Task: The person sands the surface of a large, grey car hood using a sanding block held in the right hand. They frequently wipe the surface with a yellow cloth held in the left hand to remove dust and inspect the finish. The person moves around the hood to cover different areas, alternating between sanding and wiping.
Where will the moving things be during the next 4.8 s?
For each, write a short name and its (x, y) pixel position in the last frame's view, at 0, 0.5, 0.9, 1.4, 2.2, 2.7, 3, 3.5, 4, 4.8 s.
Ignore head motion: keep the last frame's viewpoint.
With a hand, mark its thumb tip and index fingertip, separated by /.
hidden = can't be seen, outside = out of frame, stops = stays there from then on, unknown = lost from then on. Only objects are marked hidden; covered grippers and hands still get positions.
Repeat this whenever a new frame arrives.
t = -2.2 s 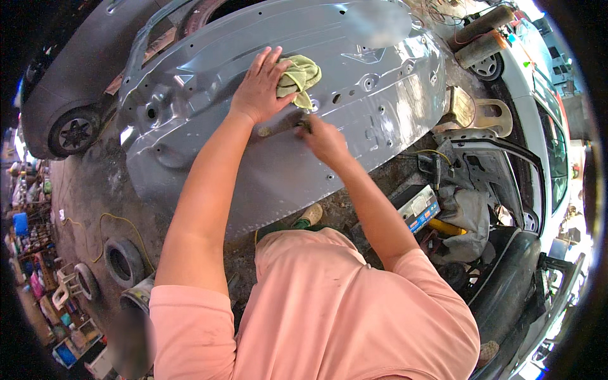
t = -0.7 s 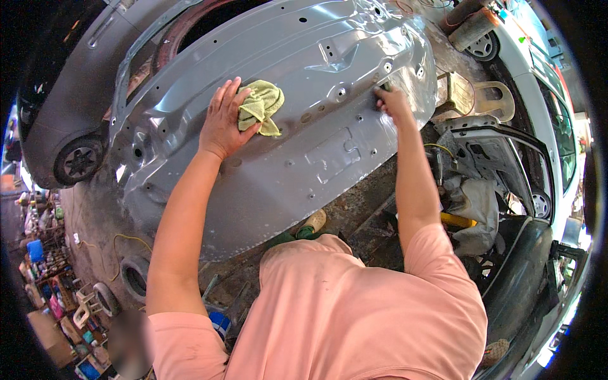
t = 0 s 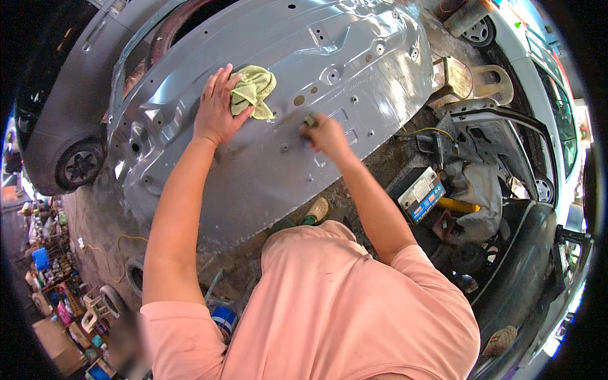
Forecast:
dark sanding block: (309, 126) (287, 136) (297, 137) (298, 149) (367, 97) (356, 110) (352, 111) (335, 113) (340, 87) (365, 110)
right hand: (309, 123)/(315, 123) (289, 138)/(292, 131) (293, 141)/(301, 134) (295, 150)/(303, 144) (359, 96)/(364, 93) (351, 105)/(357, 111) (348, 113)/(357, 112) (343, 129)/(345, 107) (335, 102)/(349, 89) (367, 126)/(368, 103)

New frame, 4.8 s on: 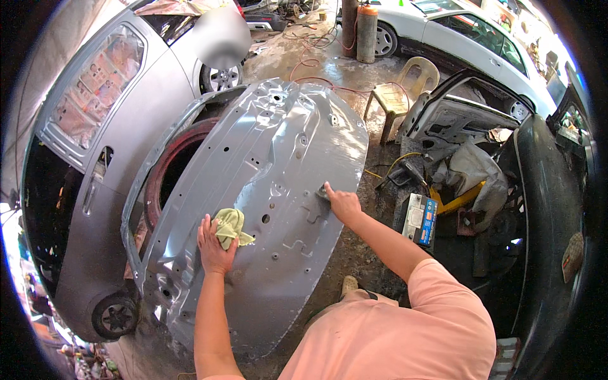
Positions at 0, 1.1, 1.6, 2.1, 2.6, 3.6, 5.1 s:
dark sanding block: (324, 193) (293, 231) (293, 243) (294, 235) (300, 216) (324, 227) (311, 259)
right hand: (333, 204)/(323, 186) (309, 236)/(295, 220) (308, 245)/(289, 234) (311, 241)/(299, 223) (310, 222)/(307, 209) (336, 233)/(319, 218) (324, 263)/(316, 251)

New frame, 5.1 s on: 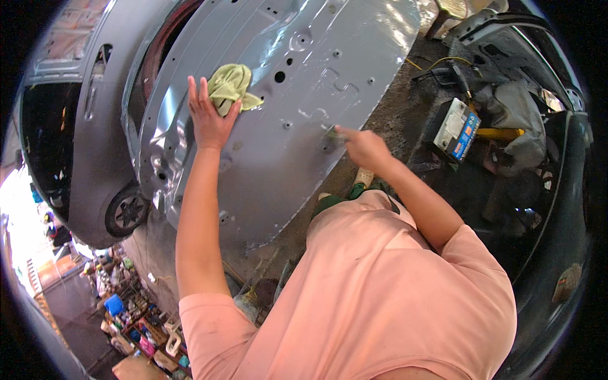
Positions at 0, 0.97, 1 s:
yellow cloth: (230, 87) (259, 113) (261, 119)
dark sanding block: (332, 137) (294, 166) (288, 165)
left hand: (239, 101)/(206, 78) (265, 120)/(261, 106) (267, 126)/(264, 112)
right hand: (347, 144)/(339, 128) (299, 162)/(301, 162) (296, 160)/(299, 161)

